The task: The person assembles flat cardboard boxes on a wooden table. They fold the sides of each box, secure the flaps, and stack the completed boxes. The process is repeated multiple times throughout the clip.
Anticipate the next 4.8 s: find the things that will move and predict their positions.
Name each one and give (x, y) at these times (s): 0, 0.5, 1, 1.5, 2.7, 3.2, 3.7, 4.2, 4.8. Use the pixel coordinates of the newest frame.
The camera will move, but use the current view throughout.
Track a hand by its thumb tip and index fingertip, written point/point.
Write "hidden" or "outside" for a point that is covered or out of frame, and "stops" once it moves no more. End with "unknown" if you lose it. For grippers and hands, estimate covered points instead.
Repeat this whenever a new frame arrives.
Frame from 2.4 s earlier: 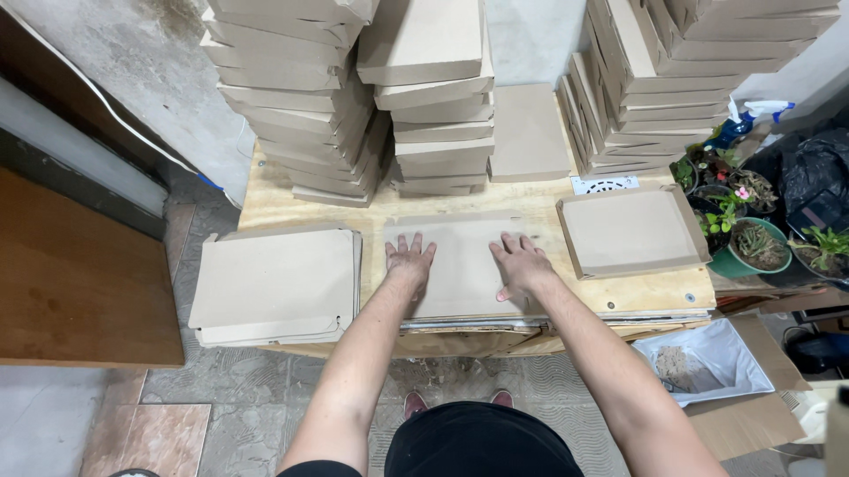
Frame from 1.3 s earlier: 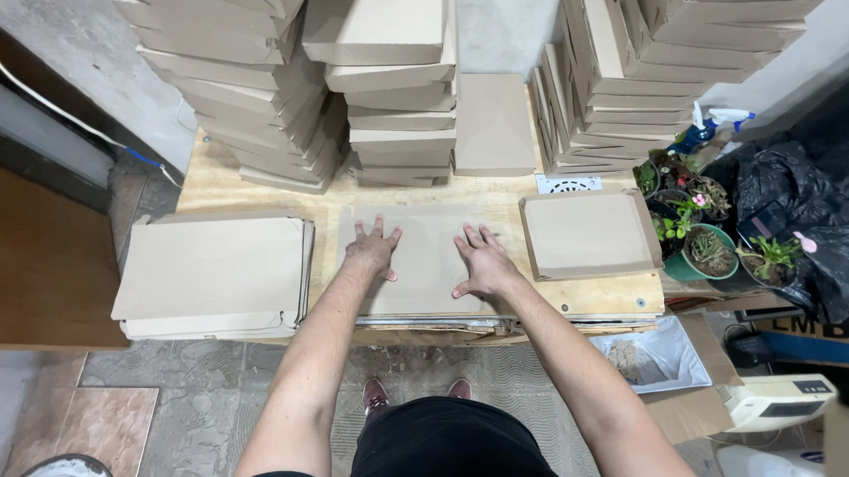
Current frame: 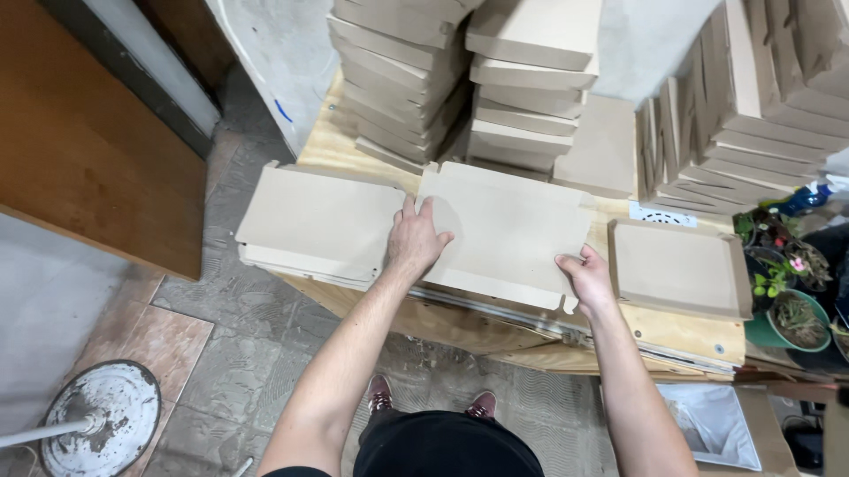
flat cardboard box blank: (501, 236) (361, 218) (328, 222) stops
shallow cardboard tray: (678, 269) (678, 269) (678, 269) (678, 269) (678, 269) (683, 274) (567, 273) (544, 302) (532, 298)
left hand: (451, 235)/(428, 200) (309, 211)/(288, 174) (285, 211)/(259, 184) (296, 218)/(270, 198) (476, 264)/(482, 246) (486, 259)/(484, 246) (491, 254)/(482, 241) (491, 253)/(479, 239) (490, 251)/(494, 238)
right hand: (555, 259)/(561, 244) (419, 231)/(427, 219) (384, 238)/(408, 224) (372, 245)/(403, 239) (525, 262)/(526, 259) (611, 266)/(623, 261) (515, 258)/(513, 247) (513, 247)/(515, 247) (508, 245)/(504, 235)

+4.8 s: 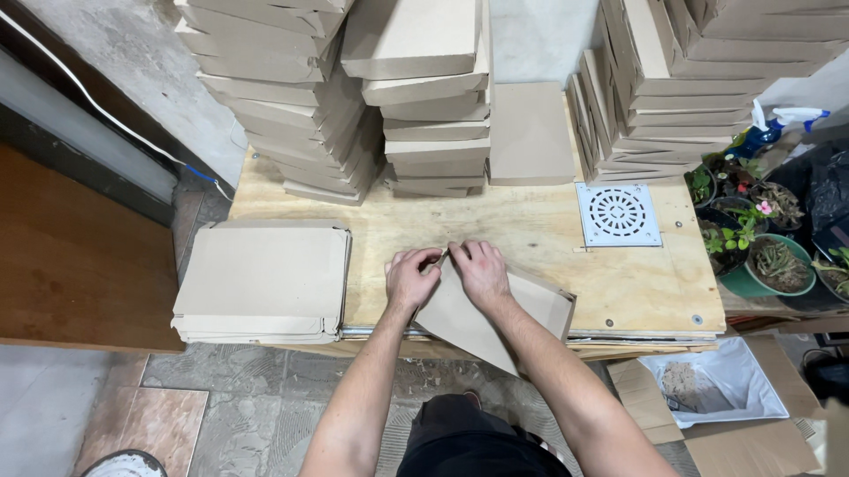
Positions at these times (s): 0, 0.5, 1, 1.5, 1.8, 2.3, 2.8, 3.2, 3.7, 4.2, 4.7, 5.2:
shallow cardboard tray: (494, 307) (494, 308) (493, 310) (494, 310) (493, 310) (498, 297) (524, 296) (485, 315) (485, 305) (473, 319) stops
left hand: (439, 267)/(441, 253) (435, 264)/(442, 251) (435, 262)/(444, 251) (438, 263)/(446, 253) (440, 266)/(445, 254) (431, 267)/(432, 255) (419, 250)/(423, 251) (440, 259)/(434, 260) (438, 267)/(435, 259) stops
right hand: (457, 258)/(452, 247) (453, 260)/(448, 250) (453, 262)/(448, 250) (452, 258)/(448, 249) (458, 256)/(453, 244) (495, 246)/(494, 239) (486, 269)/(487, 267) (436, 312)/(436, 309) (458, 270)/(457, 265) (456, 261)/(457, 240) (452, 271)/(439, 249) (451, 270)/(439, 252)

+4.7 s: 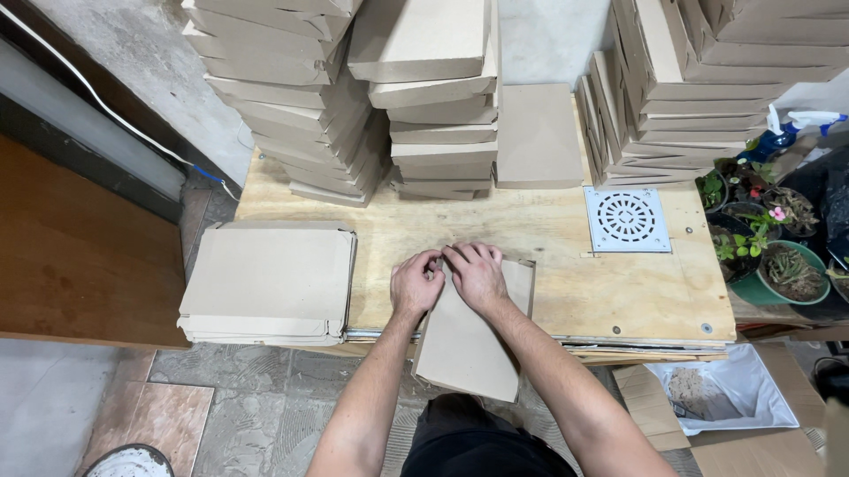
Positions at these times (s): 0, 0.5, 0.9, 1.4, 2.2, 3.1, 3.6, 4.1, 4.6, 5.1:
shallow cardboard tray: (474, 322) (473, 323) (472, 324) (474, 325) (473, 333) (487, 315) (502, 334) stops
left hand: (439, 270)/(440, 256) (439, 270)/(436, 256) (439, 269)/(435, 257) (440, 267)/(439, 258) (439, 270)/(440, 263) (430, 269)/(422, 255) (441, 262)/(432, 258) (448, 273)/(447, 264) stops
right hand: (455, 272)/(443, 250) (454, 272)/(442, 253) (455, 269)/(444, 250) (453, 272)/(444, 252) (445, 256)/(450, 254) (511, 249)/(511, 228) (493, 253)/(485, 248) (459, 249)/(454, 249) (451, 255)/(455, 254) (451, 261)/(454, 258)

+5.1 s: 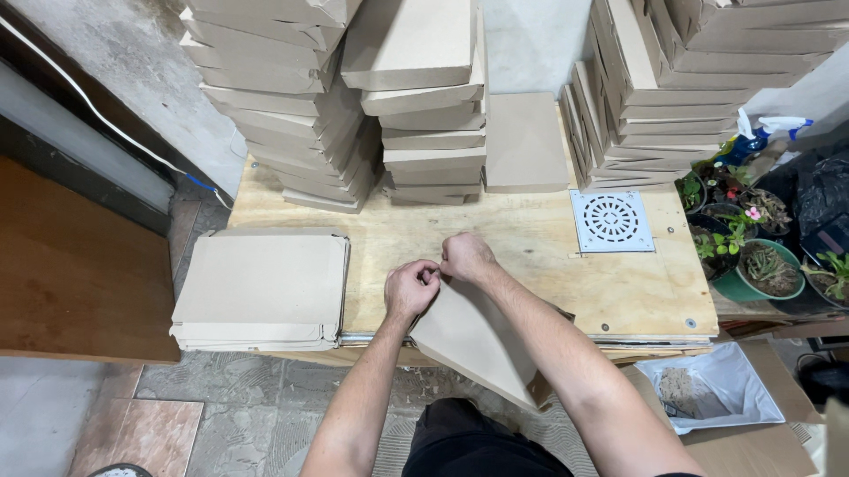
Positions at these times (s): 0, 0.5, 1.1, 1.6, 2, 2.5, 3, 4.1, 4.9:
shallow cardboard tray: (488, 334) (494, 309) (502, 294) (468, 353) (461, 348) (460, 350) (461, 349) (512, 225) (473, 277)
left hand: (436, 276)/(438, 269) (429, 276)/(429, 268) (429, 263)/(423, 262) (445, 274)/(437, 278) (445, 282)/(449, 265) (444, 283)/(451, 270) (444, 283)/(449, 271) (447, 265)/(475, 275) (424, 290)/(410, 254)
right hand: (442, 264)/(446, 261) (463, 248)/(464, 249) (556, 246)/(551, 241) (477, 260)/(472, 257) (457, 256)/(456, 254) (455, 260)/(455, 259) (471, 255)/(469, 253) (590, 164)/(592, 154) (529, 293)/(529, 257)

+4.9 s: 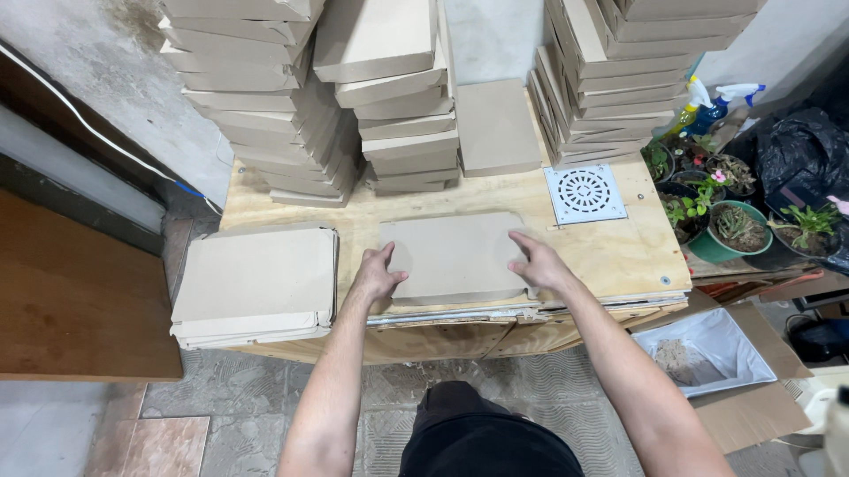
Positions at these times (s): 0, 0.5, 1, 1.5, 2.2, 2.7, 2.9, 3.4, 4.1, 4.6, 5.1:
shallow cardboard tray: (454, 258) (454, 268) (448, 264) (403, 246) (270, 280) (271, 282) (264, 283) stops
left hand: (409, 275)/(393, 243) (410, 295)/(392, 255) (408, 291)/(389, 254) (335, 259)/(337, 232) (198, 300)/(200, 273) (223, 294)/(209, 274) (227, 294)/(208, 265) (287, 290)/(282, 275) (377, 299)/(382, 279) (481, 311)/(484, 292) (485, 230)/(476, 211)
right hand: (507, 267)/(505, 234) (492, 284)/(508, 244) (486, 280)/(503, 236) (458, 254)/(464, 229) (316, 282)/(322, 258) (313, 287)/(340, 272) (304, 292)/(337, 279) (311, 295)/(342, 281) (445, 326)/(475, 290) (543, 295)/(560, 259) (540, 236)/(550, 209)

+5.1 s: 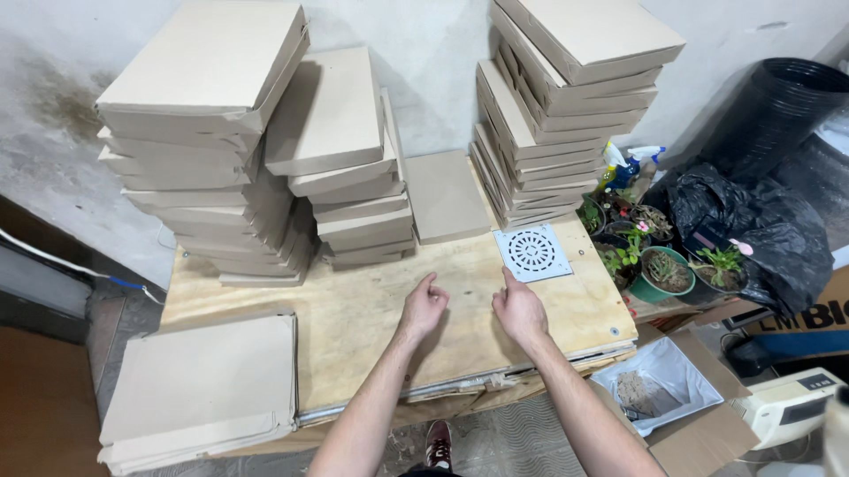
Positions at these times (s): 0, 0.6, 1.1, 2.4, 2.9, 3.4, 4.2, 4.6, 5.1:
cardboard box lid: (444, 196) (444, 196) (459, 211) (474, 297) (469, 262) (422, 265) (409, 327) (398, 341) (403, 343)
cardboard box base: hidden hidden hidden hidden (476, 341) (561, 278) stops
left hand: (446, 294)/(434, 275) (449, 251)/(426, 237) (448, 260)/(429, 256) (448, 307)/(437, 312) (435, 263)/(429, 256) (418, 286)/(414, 270) (430, 370)/(428, 367) (431, 329)/(421, 306) (436, 322)/(430, 286)
right hand: (498, 296)/(504, 269) (473, 235)/(493, 221) (497, 240)/(504, 235) (505, 301)/(505, 292) (524, 300)/(521, 293) (552, 301)/(588, 296) (467, 316)/(463, 301) (455, 325)/(460, 304) (448, 312)/(447, 283)

